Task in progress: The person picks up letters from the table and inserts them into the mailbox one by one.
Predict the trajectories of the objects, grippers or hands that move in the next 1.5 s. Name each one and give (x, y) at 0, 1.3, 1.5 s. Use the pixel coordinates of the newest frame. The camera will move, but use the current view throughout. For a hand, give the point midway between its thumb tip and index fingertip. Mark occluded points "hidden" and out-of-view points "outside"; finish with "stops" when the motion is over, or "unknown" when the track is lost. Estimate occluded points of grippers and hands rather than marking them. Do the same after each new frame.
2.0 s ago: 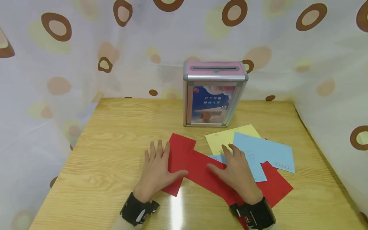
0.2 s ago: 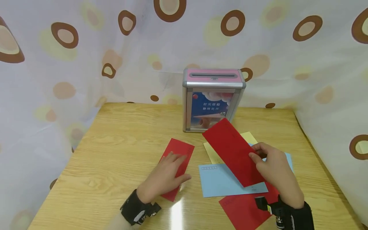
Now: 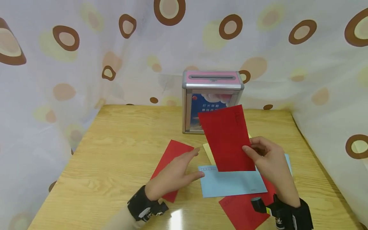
red envelope: (228, 139) (208, 122) hidden
left hand: (206, 160) (198, 136) unknown
right hand: (245, 145) (231, 108) unknown

